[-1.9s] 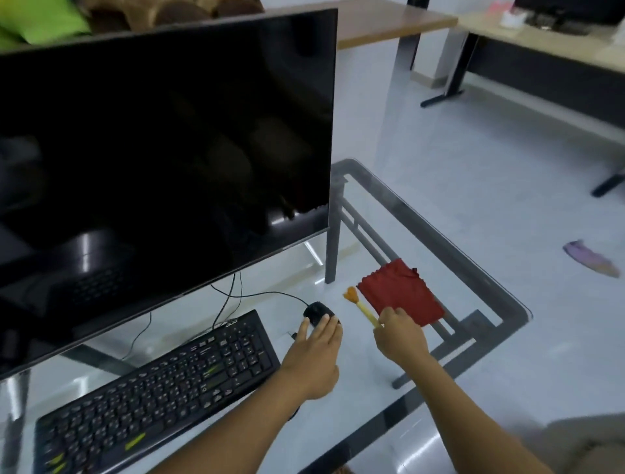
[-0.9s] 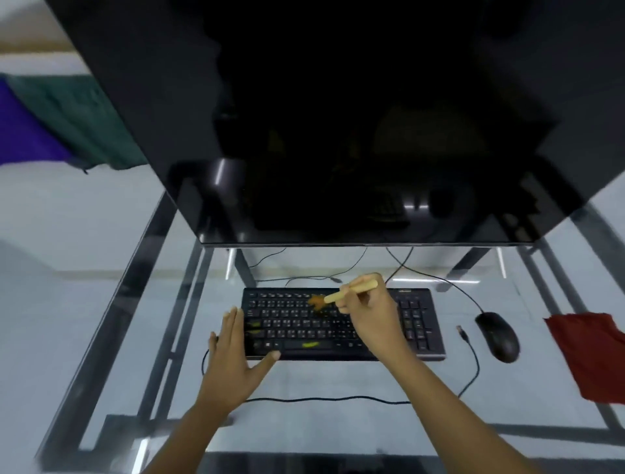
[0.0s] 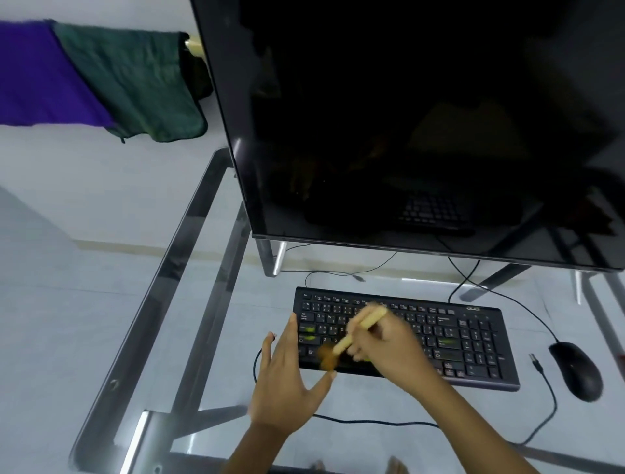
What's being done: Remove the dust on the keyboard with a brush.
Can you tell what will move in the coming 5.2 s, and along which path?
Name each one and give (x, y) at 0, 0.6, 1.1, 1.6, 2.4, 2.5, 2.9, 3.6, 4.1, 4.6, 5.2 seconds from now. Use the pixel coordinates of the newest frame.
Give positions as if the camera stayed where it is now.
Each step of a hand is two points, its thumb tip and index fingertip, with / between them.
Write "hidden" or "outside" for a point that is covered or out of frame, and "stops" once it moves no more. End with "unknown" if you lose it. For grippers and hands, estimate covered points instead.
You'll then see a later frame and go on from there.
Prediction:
yellow-handled brush with orange bristles: (352, 338) (364, 307) (346, 265) (335, 276) (372, 306) (351, 347) (366, 311) (388, 312) (421, 325) (448, 355) (494, 318)
left hand: (335, 370)/(292, 315) (335, 371)/(291, 316) (333, 369)/(292, 316) (334, 366)/(294, 317) (335, 367)/(293, 317) (334, 368)/(294, 318) (335, 368)/(294, 319) (333, 360)/(296, 318) (379, 346)/(345, 300) (418, 381)/(379, 301) (438, 383)/(396, 304)
right hand: (355, 326)/(352, 331) (368, 292)/(366, 298) (344, 264)/(341, 269) (333, 274)/(329, 281) (377, 301)/(372, 303) (357, 331)/(355, 337) (362, 301)/(361, 307) (390, 299)/(387, 302) (420, 313)/(415, 317) (443, 340)/(441, 344) (471, 311)/(465, 311)

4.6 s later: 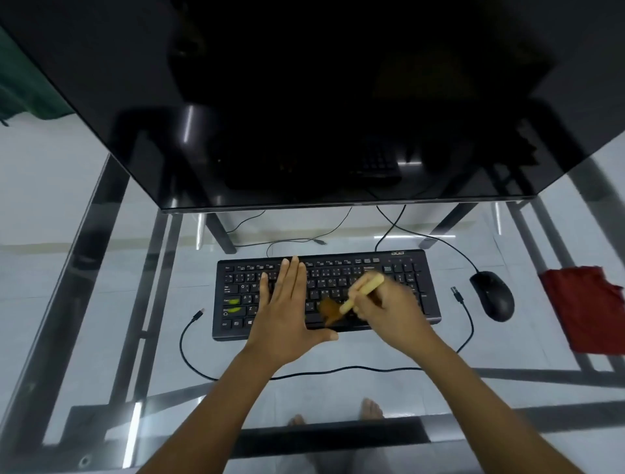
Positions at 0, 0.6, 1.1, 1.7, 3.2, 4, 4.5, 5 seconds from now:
yellow-handled brush with orange bristles: (352, 301) (387, 257) (451, 261) (456, 278) (433, 262) (473, 287) (439, 284) (427, 265)
left hand: (340, 330)/(299, 259) (359, 328)/(317, 260) (393, 321)/(357, 250) (392, 322)/(356, 253) (390, 322)/(356, 252) (391, 324)/(357, 253) (390, 323)/(358, 254) (382, 324)/(356, 252)
right hand: (357, 288)/(354, 292) (383, 255)/(377, 256) (448, 260)/(445, 259) (452, 273)/(452, 278) (438, 259)/(436, 258) (470, 288)/(470, 284) (446, 274)/(445, 276) (435, 257)/(429, 258)

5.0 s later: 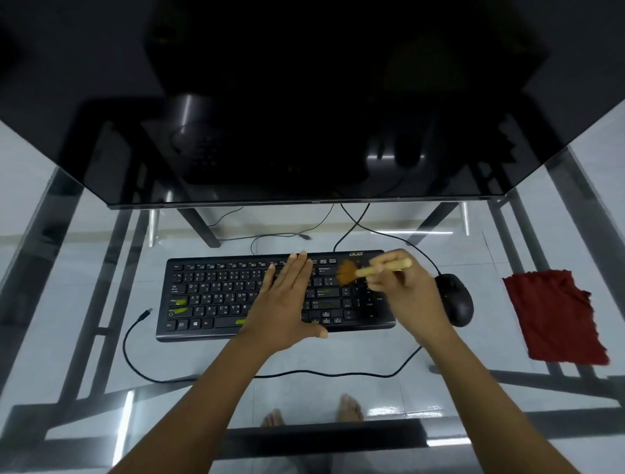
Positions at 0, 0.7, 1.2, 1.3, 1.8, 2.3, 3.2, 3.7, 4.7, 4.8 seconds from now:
yellow-handled brush with orange bristles: (374, 269) (285, 325) (270, 305) (280, 280) (191, 322) (224, 279) (182, 262) (207, 262) (212, 257) (191, 267)
left hand: (332, 328)/(308, 253) (251, 330)/(202, 271) (205, 345)/(158, 298) (205, 341)/(158, 298) (199, 339)/(156, 300) stops
right hand: (383, 260)/(377, 262) (284, 321)/(279, 319) (268, 302)/(260, 306) (272, 288)/(263, 287) (187, 326)/(179, 326) (223, 273)/(217, 277) (185, 257)/(179, 262) (209, 254)/(206, 258) (215, 251)/(205, 256) (196, 260)/(187, 262)

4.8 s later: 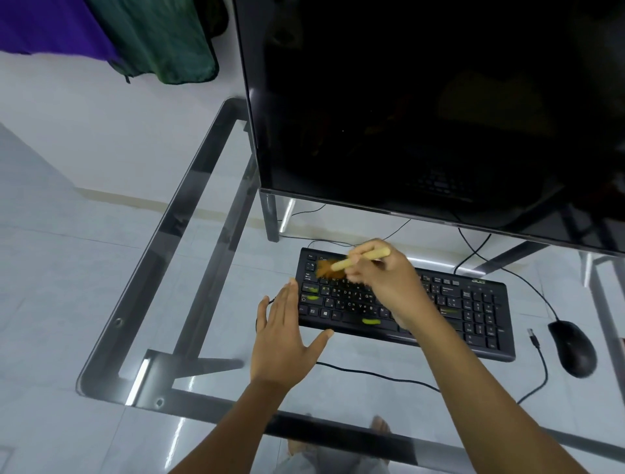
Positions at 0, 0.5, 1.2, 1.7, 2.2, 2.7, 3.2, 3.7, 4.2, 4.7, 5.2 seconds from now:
yellow-handled brush with orange bristles: (353, 261) (338, 250) (442, 261) (426, 262) (442, 314) (446, 285) (511, 282) (545, 299) (559, 325) (555, 320) (548, 317)
left hand: (331, 327)/(297, 283) (330, 326)/(296, 282) (376, 328)/(335, 269) (395, 332)/(369, 252) (396, 333)/(371, 253) (397, 335)/(374, 256) (442, 348)/(429, 271) (460, 352)/(443, 275) (464, 351)/(442, 274) (457, 350)/(438, 275) (456, 348)/(436, 271)
right hand: (357, 255)/(351, 256) (347, 235)/(342, 240) (439, 257)/(433, 262) (429, 252)/(423, 260) (441, 289)/(440, 298) (454, 269)/(449, 276) (517, 274)/(511, 281) (549, 290)/(543, 297) (561, 316)/(558, 325) (557, 312)/(554, 320) (554, 302)/(554, 309)

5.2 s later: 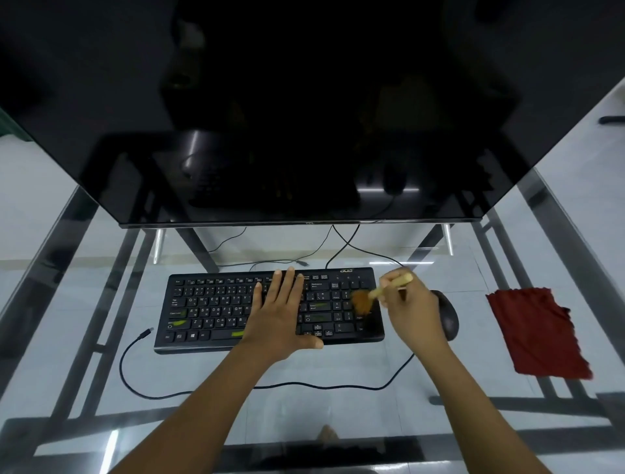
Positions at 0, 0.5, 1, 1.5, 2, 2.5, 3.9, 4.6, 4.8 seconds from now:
yellow-handled brush with orange bristles: (381, 290) (353, 275) (310, 299) (300, 301) (281, 290) (247, 284) (209, 265) (182, 331) (230, 297)
left hand: (325, 339)/(298, 270) (318, 334)/(289, 261) (305, 334)/(263, 270) (281, 347)/(239, 280) (218, 342)/(162, 295) (202, 340)/(152, 294) (199, 337)/(155, 294) (199, 345)/(151, 293) (200, 346)/(152, 292)
right hand: (386, 276)/(382, 282) (359, 267)/(353, 267) (309, 291)/(302, 290) (302, 295)/(296, 299) (283, 272)/(282, 277) (249, 284)/(242, 284) (208, 267)/(203, 266) (184, 326)/(180, 329) (230, 290)/(228, 293)

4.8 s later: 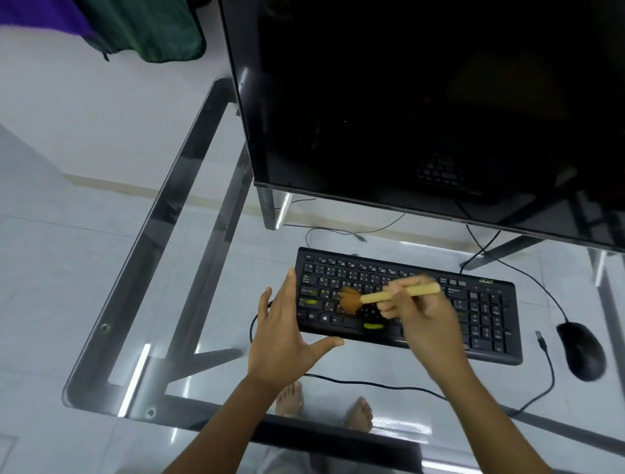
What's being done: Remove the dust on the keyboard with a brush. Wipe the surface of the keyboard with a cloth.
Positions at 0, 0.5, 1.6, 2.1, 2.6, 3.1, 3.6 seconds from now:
yellow-handled brush with orange bristles: (389, 295) (372, 272) (473, 309) (542, 298) (546, 335) outside outside
left hand: (345, 337)/(293, 268) (341, 331)/(293, 270) (423, 349)/(389, 273) (444, 338)/(403, 268) (475, 355)/(434, 272) (528, 343)/(484, 272) outside
right hand: (389, 287)/(385, 290) (376, 264)/(372, 266) (474, 305)/(473, 304) (537, 298)/(534, 295) (545, 331)/(550, 331) outside outside

